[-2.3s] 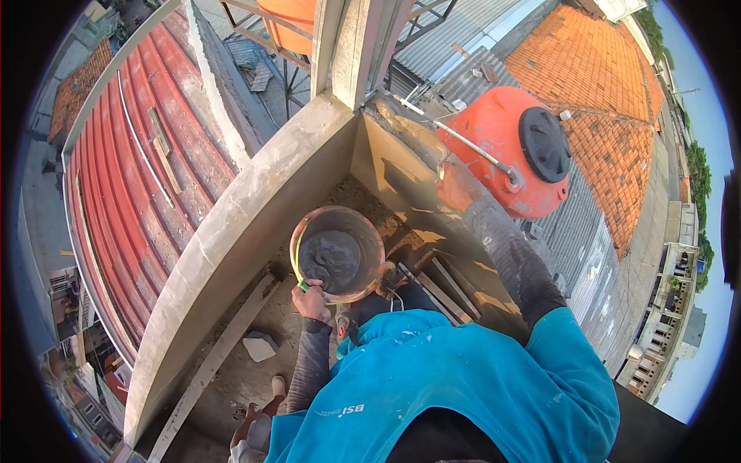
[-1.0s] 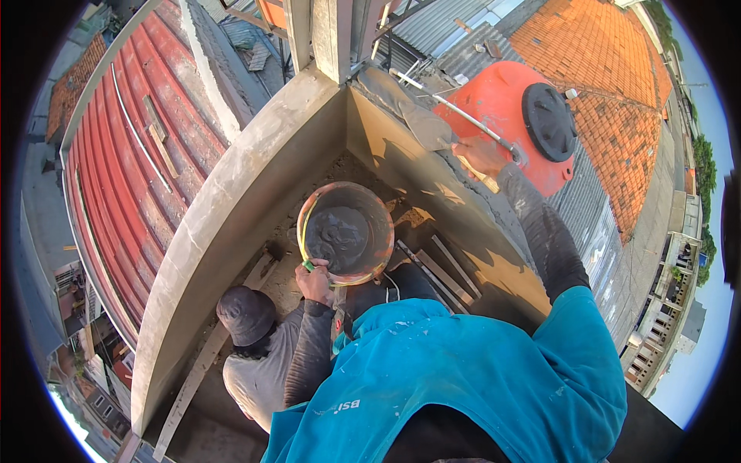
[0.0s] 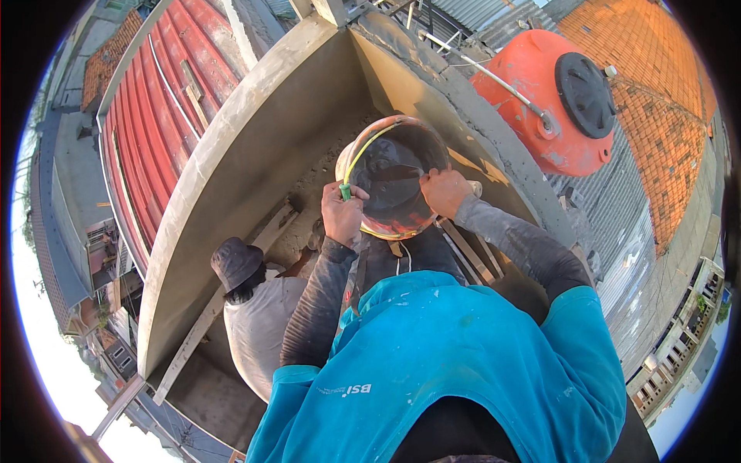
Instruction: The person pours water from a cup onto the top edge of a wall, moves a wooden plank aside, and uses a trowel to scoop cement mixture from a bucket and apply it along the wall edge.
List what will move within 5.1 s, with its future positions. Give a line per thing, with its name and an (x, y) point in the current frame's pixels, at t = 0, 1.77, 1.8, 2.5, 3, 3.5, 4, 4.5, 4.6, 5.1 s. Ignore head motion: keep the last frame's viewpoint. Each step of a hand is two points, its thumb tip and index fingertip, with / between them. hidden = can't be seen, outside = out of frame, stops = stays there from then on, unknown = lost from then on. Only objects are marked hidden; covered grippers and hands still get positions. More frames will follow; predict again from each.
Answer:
orange bucket with yellow handle: (394, 177) (355, 184) (352, 185) (301, 230) (316, 225) (326, 211) (342, 202) (385, 191) (392, 188) (402, 209)
trowel with wooden handle: (417, 174) (456, 75) (459, 77) (492, 124) (474, 101) (509, 155) (506, 182) (403, 192) (405, 198) (407, 238)
left hand: (357, 205)/(361, 199) (323, 226)/(321, 215) (320, 229)/(318, 218) (283, 271)/(280, 264) (292, 267)/(289, 259) (295, 250)/(293, 241) (309, 230)/(313, 223) (339, 211)/(342, 207) (345, 210)/(349, 205) (348, 233)/(349, 222)
right hand: (432, 195)/(436, 184) (472, 110)/(477, 108) (472, 108)/(479, 103) (503, 148)/(513, 137) (481, 102)/(488, 115) (522, 165)/(524, 177) (508, 206)/(517, 200) (412, 225)/(414, 212) (417, 231)/(418, 218) (427, 253)/(429, 251)

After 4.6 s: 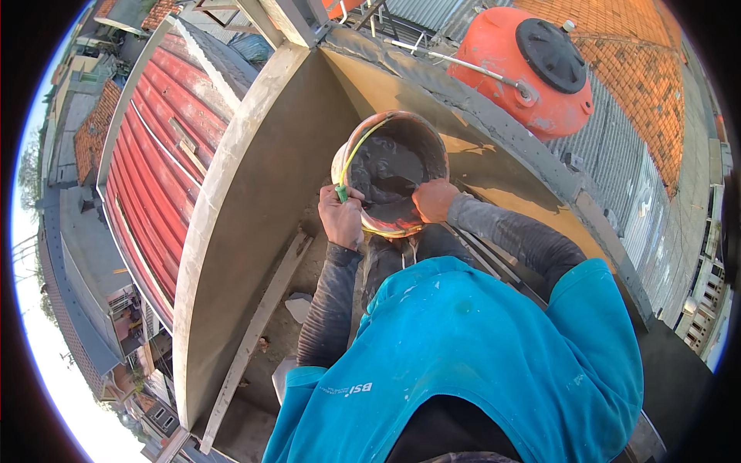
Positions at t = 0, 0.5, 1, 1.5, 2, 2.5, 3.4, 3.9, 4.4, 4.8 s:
orange bucket with yellow handle: (391, 174) (405, 192) (391, 190) (339, 227) (325, 241) (334, 235) (333, 234) (330, 236) (333, 231) (337, 228)
trowel with wooden handle: (408, 186) (418, 222) (504, 153) (528, 151) (519, 148) (526, 151) (516, 139) (544, 167) (531, 151) (544, 164)
left hand: (353, 204)/(355, 199) (360, 225)/(359, 215) (347, 233)/(346, 222) (312, 268)/(310, 260) (303, 281)/(300, 271) (307, 275)/(305, 265) (310, 276)/(307, 274) (306, 277)/(304, 267) (307, 272)/(304, 260) (312, 273)/(310, 262)
right hand: (426, 214)/(424, 202) (440, 230)/(442, 230) (526, 173)/(526, 179) (531, 173)/(536, 160) (527, 157)/(530, 162) (536, 156)/(542, 169) (531, 149)/(535, 154) (557, 169)/(556, 181) (546, 158)/(548, 171) (558, 172)/(557, 182)

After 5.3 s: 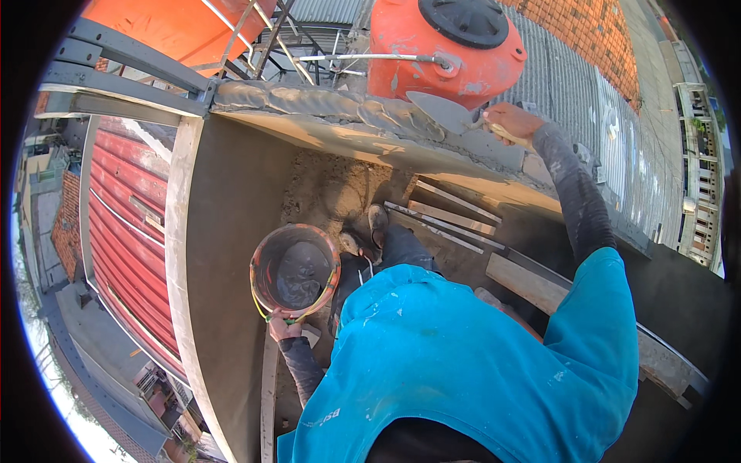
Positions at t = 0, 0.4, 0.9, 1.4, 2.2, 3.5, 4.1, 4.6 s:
orange bucket with yellow handle: (295, 271) (295, 270) (300, 263) (298, 266) (297, 278) (339, 245) (362, 257) (387, 246)
trowel with wooden handle: (461, 118) (476, 121) (399, 108) (429, 122) (398, 113) (366, 231) (392, 276) (423, 244)
left hand: (285, 318)/(281, 307) (286, 317)/(278, 305) (301, 308)/(287, 309) (289, 309)/(284, 300) (290, 317)/(286, 310) (314, 270)/(317, 266) (340, 285)/(343, 281) (359, 289)/(358, 283)
right hand: (486, 114)/(489, 129) (492, 109)/(501, 125) (412, 95)/(423, 111) (453, 125)/(464, 126) (420, 118)/(431, 115) (387, 267)/(385, 252) (408, 282)/(419, 283) (448, 255)/(451, 249)

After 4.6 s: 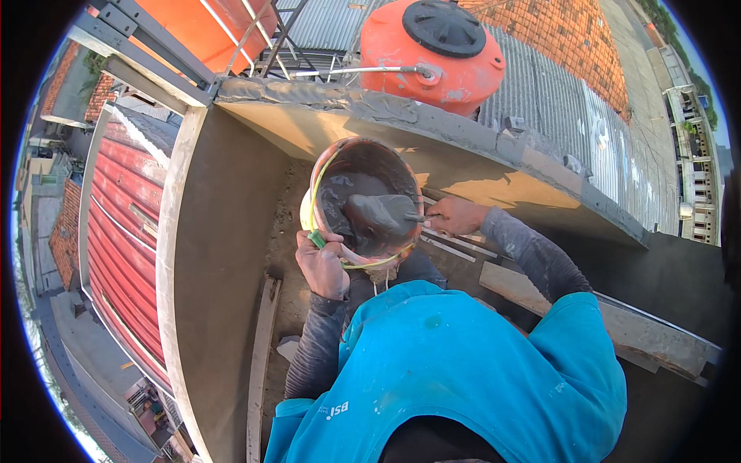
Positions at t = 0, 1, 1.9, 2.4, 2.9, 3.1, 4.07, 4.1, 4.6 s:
orange bucket with yellow handle: (364, 204) (387, 214) (300, 292) (305, 307) (306, 310) (305, 308) (303, 304) (303, 304) (304, 291)
trowel with wooden handle: (403, 215) (473, 129) (518, 160) (499, 138) (519, 155) (531, 160) (535, 163) (536, 163) (546, 163)
left hand: (335, 248)/(335, 241) (356, 264)/(352, 256) (289, 335)/(284, 329) (313, 341)/(303, 345) (321, 342)/(307, 348) (319, 342)/(306, 346) (314, 342)/(303, 341) (314, 343)/(303, 341) (299, 334)/(290, 330)
right hand: (427, 223)/(432, 223) (492, 142)/(497, 142) (527, 178)/(529, 167) (514, 138)/(523, 148) (534, 159)/(539, 165) (545, 163)/(548, 171) (550, 166)/(554, 173) (553, 167)/(556, 175) (561, 164)/(565, 173)

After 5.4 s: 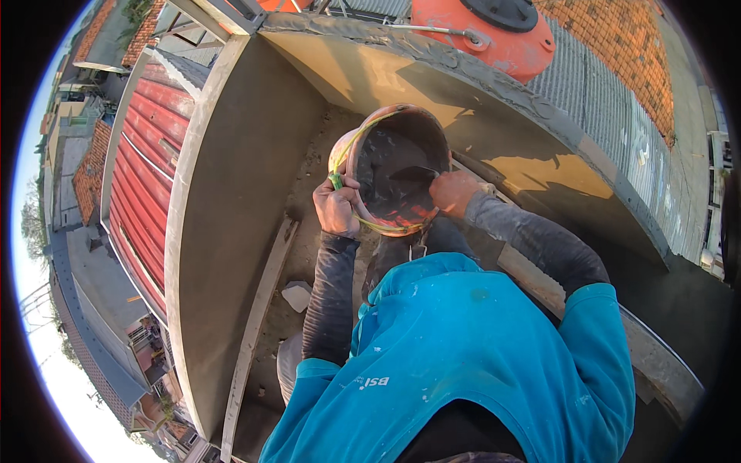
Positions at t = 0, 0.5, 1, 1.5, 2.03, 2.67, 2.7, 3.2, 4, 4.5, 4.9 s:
orange bucket with yellow handle: (394, 170) (428, 173) (405, 155) (362, 219) (348, 230) (359, 218) (360, 217) (390, 200) (533, 206) (573, 216) (573, 215)
trowel with wooden handle: (426, 175) (432, 207) (496, 125) (488, 76) (483, 71) (550, 117) (555, 122) (586, 156) (530, 204) (551, 233) (562, 233)
left hand: (350, 194)/(355, 185) (379, 191)/(383, 190) (366, 194)/(364, 185) (332, 254)/(329, 247) (321, 270)/(314, 258) (321, 251)/(320, 242) (321, 250)/(321, 240) (351, 224)/(352, 215) (506, 211)/(512, 209) (542, 232)/(544, 227) (545, 231)/(548, 223)
right hand: (441, 203)/(445, 199) (455, 210)/(461, 223) (514, 128)/(516, 145) (503, 89)/(509, 86) (494, 71)/(499, 80) (564, 120)/(566, 132) (568, 124)/(569, 136) (593, 182)/(593, 179) (539, 217)/(540, 210) (566, 245)/(564, 244) (577, 241)/(575, 244)

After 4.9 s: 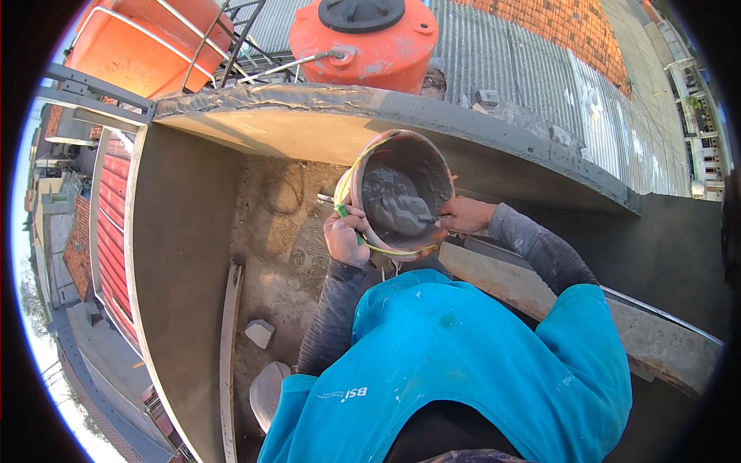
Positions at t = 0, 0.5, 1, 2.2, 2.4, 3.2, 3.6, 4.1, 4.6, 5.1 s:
orange bucket with yellow handle: (397, 194) (380, 179) (346, 195) (295, 267) (297, 274) (299, 295) (295, 286) (298, 291) (306, 307) (298, 302)
trowel with wooden handle: (419, 218) (419, 176) (417, 112) (494, 125) (439, 103) (482, 126) (518, 142) (427, 106) (443, 112) (530, 143)
left hand: (360, 222)/(359, 214) (346, 216)/(345, 209) (313, 243)/(307, 236) (276, 308)/(272, 303) (281, 315)/(275, 311) (287, 333)/(282, 330) (284, 327)/(279, 325) (286, 331)/(282, 329) (299, 346)/(295, 344) (293, 340)/(288, 336)
right hand: (440, 221)/(447, 225) (447, 181)/(453, 184) (438, 117)/(448, 125) (509, 152)/(513, 141) (461, 116)/(467, 116) (499, 126)/(508, 134) (533, 146)/(538, 154) (445, 105)/(454, 115) (455, 109)/(467, 119) (543, 142)/(547, 151)

